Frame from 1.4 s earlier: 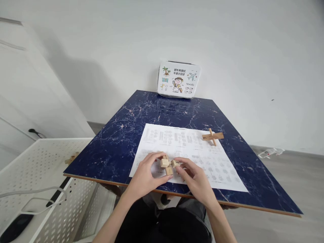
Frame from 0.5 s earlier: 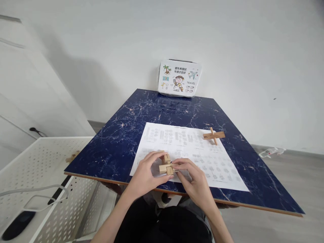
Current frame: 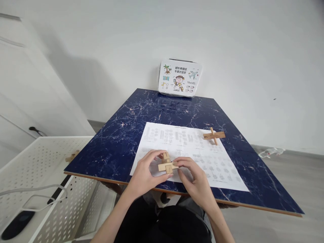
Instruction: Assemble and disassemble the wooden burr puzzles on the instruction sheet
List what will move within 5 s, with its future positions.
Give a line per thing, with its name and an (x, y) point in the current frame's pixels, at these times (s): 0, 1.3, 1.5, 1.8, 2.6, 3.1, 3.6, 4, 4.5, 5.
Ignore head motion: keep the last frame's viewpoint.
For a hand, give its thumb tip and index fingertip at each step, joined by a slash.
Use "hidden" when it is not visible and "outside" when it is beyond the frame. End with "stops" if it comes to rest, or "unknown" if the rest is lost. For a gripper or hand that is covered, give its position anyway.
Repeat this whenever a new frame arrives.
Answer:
light wooden burr puzzle: (167, 164) (160, 156) (162, 158) (164, 160) (160, 160) (162, 160) (162, 161) (161, 162) (161, 164) (161, 167)
light wooden puzzle stick: (173, 165) (180, 155) (182, 157) (168, 163) (162, 162) stops
left hand: (170, 174)/(168, 153) (164, 164)/(157, 146) (165, 165)/(160, 147) (165, 166)/(163, 150) (165, 166)/(164, 151) (163, 165)/(165, 154) (163, 166)/(164, 153) (164, 166)/(163, 153) (167, 169)/(164, 154) (166, 170)/(166, 155)
right hand: (181, 170)/(175, 166) (186, 158)/(187, 158) (193, 160)/(191, 156) (177, 168)/(173, 163) (166, 167)/(163, 164) (163, 167)/(159, 166) (165, 167)/(161, 168) (164, 167)/(164, 167) (166, 166)/(164, 168) (167, 163)/(167, 165)

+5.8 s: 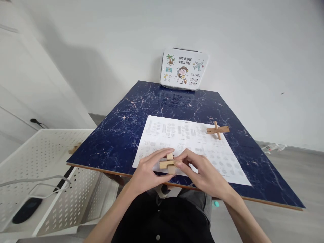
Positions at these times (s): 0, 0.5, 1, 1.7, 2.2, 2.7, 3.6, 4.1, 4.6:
light wooden burr puzzle: (169, 164) (169, 164) (164, 161) (165, 162) (166, 163) (166, 162) (191, 150) (230, 146) (237, 142)
left hand: (173, 173)/(175, 151) (173, 175)/(174, 152) (169, 176)/(166, 148) (169, 177)/(165, 147) (169, 180)/(166, 149) (169, 181)/(167, 150) (171, 168)/(171, 145) (170, 161)/(171, 154) (170, 159)/(172, 156)
right hand: (178, 162)/(176, 166) (178, 162)/(176, 163) (178, 164)/(168, 156) (173, 167)/(171, 168) (176, 167)/(171, 169) (174, 166)/(172, 163) (197, 156)/(197, 152) (231, 151)/(240, 147) (214, 158)/(213, 158)

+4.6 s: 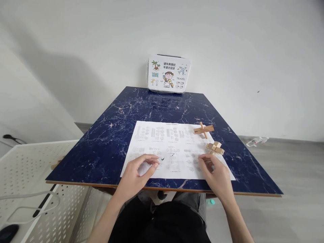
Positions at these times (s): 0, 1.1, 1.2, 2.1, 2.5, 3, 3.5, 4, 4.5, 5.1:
brown notched wooden puzzle slat: (204, 130) (204, 130) (204, 130) (204, 130) (204, 130) (204, 130) (204, 130) (204, 130) (202, 128) (188, 124)
left hand: (158, 166)/(160, 162) (159, 161)/(159, 158) (159, 161)/(159, 159) (159, 160)/(159, 159) (158, 161)/(158, 160) (159, 161)/(159, 159) (159, 160)/(158, 159) (159, 161)/(158, 159) (163, 163)/(164, 161) (157, 126)/(157, 127)
right hand: (201, 160)/(201, 160) (204, 158)/(202, 153) (205, 158)/(204, 149) (203, 157)/(200, 156) (203, 157)/(200, 157) (204, 157)/(200, 156) (205, 157)/(200, 157) (200, 157)/(196, 156) (208, 125)/(197, 125) (189, 123)/(187, 128)

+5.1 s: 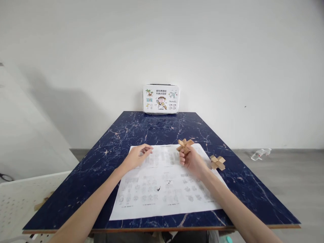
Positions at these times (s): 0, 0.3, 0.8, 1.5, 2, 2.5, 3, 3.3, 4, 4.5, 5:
brown notched wooden puzzle slat: (185, 146) (161, 152) (158, 157) (156, 156) (156, 155) (154, 151) (154, 152) (154, 154) (155, 155) (155, 157) (155, 158)
left hand: (153, 151)/(154, 151) (156, 155)/(156, 144) (159, 166)/(162, 150) (158, 166)/(161, 149) (156, 163)/(160, 149) (155, 157)/(157, 145) (156, 159)/(157, 146) (157, 161)/(158, 147) (159, 164)/(160, 149) (157, 165)/(158, 149) (159, 169)/(159, 149)
right hand: (185, 144)/(184, 151) (164, 149)/(168, 161) (162, 154)/(166, 165) (161, 152)/(165, 164) (160, 153)/(166, 169) (159, 156)/(163, 165) (160, 156)/(162, 166) (160, 159)/(163, 170) (161, 161)/(165, 171) stops

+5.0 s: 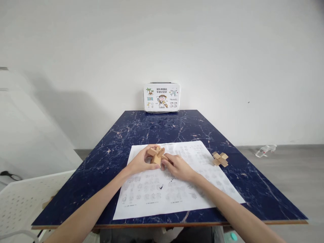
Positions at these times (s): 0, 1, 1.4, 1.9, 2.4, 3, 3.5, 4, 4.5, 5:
right hand: (163, 160)/(165, 167) (166, 157)/(166, 163) (166, 159)/(167, 165) (166, 157)/(166, 163) (167, 157)/(165, 160) (166, 159)/(167, 162) (164, 158)/(162, 150) (166, 153)/(166, 153) (166, 153)/(167, 154) (166, 152)/(168, 154)

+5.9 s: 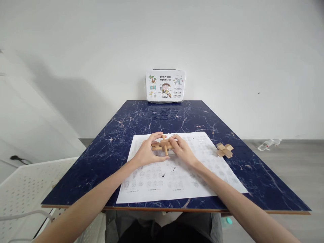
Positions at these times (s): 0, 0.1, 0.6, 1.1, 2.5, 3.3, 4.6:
brown notched wooden puzzle slat: (160, 146) (161, 147) (163, 145) (158, 139) hidden (148, 134) (148, 134)
tan notched wooden puzzle slat: hidden hidden hidden (170, 133) (168, 140) (163, 139) (141, 129)
tan slotted wooden puzzle slat: hidden hidden hidden (175, 134) (164, 140) (173, 139) (168, 144)
left hand: (169, 159)/(164, 134) (169, 159)/(164, 135) (168, 152)/(170, 145) (160, 139)/(160, 133) (160, 135)/(159, 135) (160, 135)/(162, 140) (138, 126)/(139, 126)
right hand: (170, 138)/(170, 143) (171, 138)/(170, 141) (172, 135)/(172, 139) (180, 130)/(181, 135) (173, 133)/(161, 136) (173, 133)/(171, 137) (166, 136)/(166, 136)

